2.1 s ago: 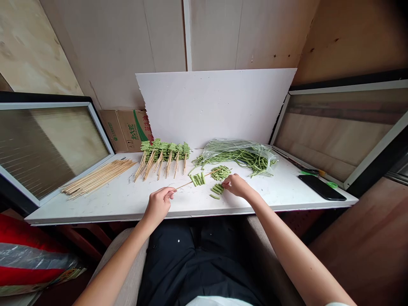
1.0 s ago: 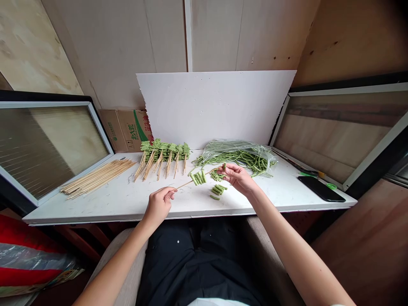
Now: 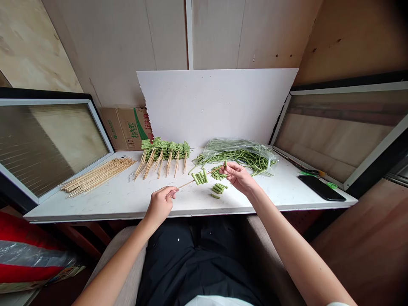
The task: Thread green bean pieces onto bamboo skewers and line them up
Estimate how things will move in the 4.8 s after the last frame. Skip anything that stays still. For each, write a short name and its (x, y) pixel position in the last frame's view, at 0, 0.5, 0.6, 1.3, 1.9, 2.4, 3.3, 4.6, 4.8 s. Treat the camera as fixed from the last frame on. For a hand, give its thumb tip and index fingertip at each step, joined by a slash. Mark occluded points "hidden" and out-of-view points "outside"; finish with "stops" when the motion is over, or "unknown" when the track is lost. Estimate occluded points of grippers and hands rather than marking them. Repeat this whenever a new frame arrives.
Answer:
green bean piece: (225, 165) (226, 166) (225, 166) (224, 167) (219, 170) (207, 176) (204, 174) stops
green bean piece: hidden hidden hidden hidden hidden hidden (223, 184) (219, 167) (220, 166)
left hand: (172, 190)/(178, 191) (171, 191)/(178, 192) (171, 190)/(178, 192) (168, 192)/(177, 192) (164, 194)/(175, 193) (166, 193)/(176, 191) (169, 191)/(176, 192) stops
right hand: (226, 168)/(224, 166) (226, 168)/(224, 167) (226, 167)/(224, 167) (223, 168)/(224, 169) (219, 170)/(221, 173) (208, 178)/(208, 178) (225, 186)/(222, 185) (222, 167)/(216, 169) (222, 167)/(217, 168)

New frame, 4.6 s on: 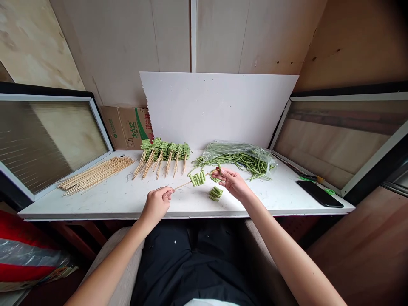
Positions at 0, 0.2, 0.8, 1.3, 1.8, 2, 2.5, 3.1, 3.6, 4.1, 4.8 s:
green bean piece: (219, 169) (220, 169) (220, 169) (220, 168) (219, 171) (221, 170) (209, 179) (203, 173) (203, 173) (207, 175) (207, 176)
green bean piece: hidden hidden hidden hidden hidden hidden hidden (220, 185) (218, 176) (222, 168) (223, 168)
right hand: (222, 170)/(216, 171) (222, 170)/(216, 171) (222, 169)/(217, 170) (221, 169)/(218, 171) (221, 171)/(218, 172) (222, 170)/(221, 171) (213, 176)/(216, 183) (217, 186)/(218, 186) (217, 177)/(218, 176) (224, 169)/(219, 169) (223, 171)/(221, 168)

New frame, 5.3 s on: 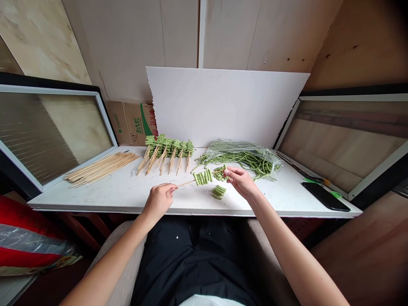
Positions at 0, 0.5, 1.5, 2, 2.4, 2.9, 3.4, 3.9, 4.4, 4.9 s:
green bean piece: (206, 177) (206, 176) (205, 176) (207, 176) (203, 171) (201, 170) (201, 169) (206, 174) stops
green bean piece: (209, 176) (209, 175) (208, 174) (210, 174) (205, 170) (204, 169) (203, 168) (209, 172) stops
green bean piece: (226, 169) (224, 169) (222, 169) (214, 174) (208, 169) (207, 169) (206, 167) (211, 172) stops
green bean piece: hidden hidden hidden hidden hidden (223, 188) (228, 166) stops
right hand: (225, 171)/(225, 169) (225, 168)/(224, 169) (223, 169)/(222, 171) (218, 172)/(215, 174) (221, 180)/(221, 180) (220, 189)/(221, 188) (230, 167)/(228, 166) (230, 167)/(226, 165) (227, 170)/(226, 167) (227, 170)/(226, 168)

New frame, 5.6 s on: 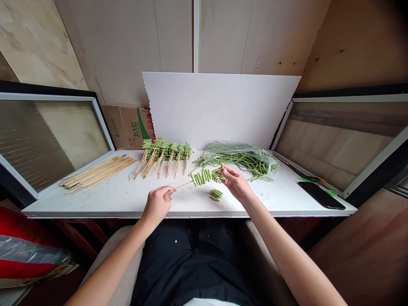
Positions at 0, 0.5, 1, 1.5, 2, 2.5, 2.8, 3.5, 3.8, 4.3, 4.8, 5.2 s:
green bean piece: (222, 167) (222, 168) (222, 168) (223, 167) (223, 169) (221, 168) (221, 168) (213, 176) (213, 174) (208, 173) stops
right hand: (223, 170)/(221, 167) (224, 169)/(221, 167) (224, 169)/(221, 167) (224, 169)/(222, 165) (223, 170)/(223, 166) (223, 169)/(220, 166) (223, 170)/(220, 171) (214, 176)/(214, 179) (216, 174)/(213, 174) (218, 192)/(218, 194) (216, 190)/(214, 193) (215, 194)/(216, 194)

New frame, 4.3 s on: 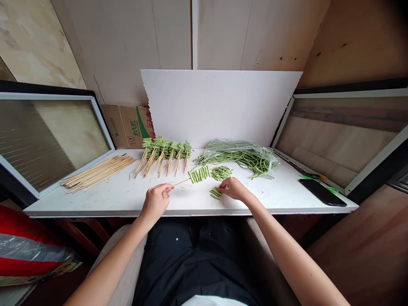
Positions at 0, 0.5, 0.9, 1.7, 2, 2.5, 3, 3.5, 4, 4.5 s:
green bean piece: (219, 190) (219, 190) (216, 190) (221, 171) (221, 171) (222, 171) (221, 172) (217, 173) (216, 172) (213, 175)
right hand: (219, 190)/(219, 192) (216, 188)/(215, 190) (216, 192)/(216, 192) (221, 171)/(220, 171) (224, 170)/(220, 170) (223, 170)/(219, 171) (222, 171)/(220, 171) (219, 171)/(216, 171) (218, 171)/(216, 173) (214, 173)/(214, 176)

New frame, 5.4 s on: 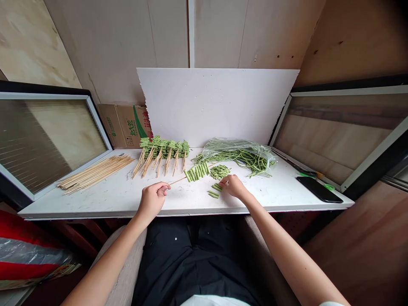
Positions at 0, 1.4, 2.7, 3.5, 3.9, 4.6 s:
green bean piece: (220, 184) (217, 170) (213, 172) (209, 170) (210, 172) (211, 173)
green bean piece: hidden hidden hidden (218, 188) (217, 187) (218, 170)
right hand: (216, 186)/(220, 186) (220, 169)/(216, 171) (215, 171)/(212, 174) (216, 175)/(215, 177) (215, 186)/(219, 187) (220, 169)/(215, 170)

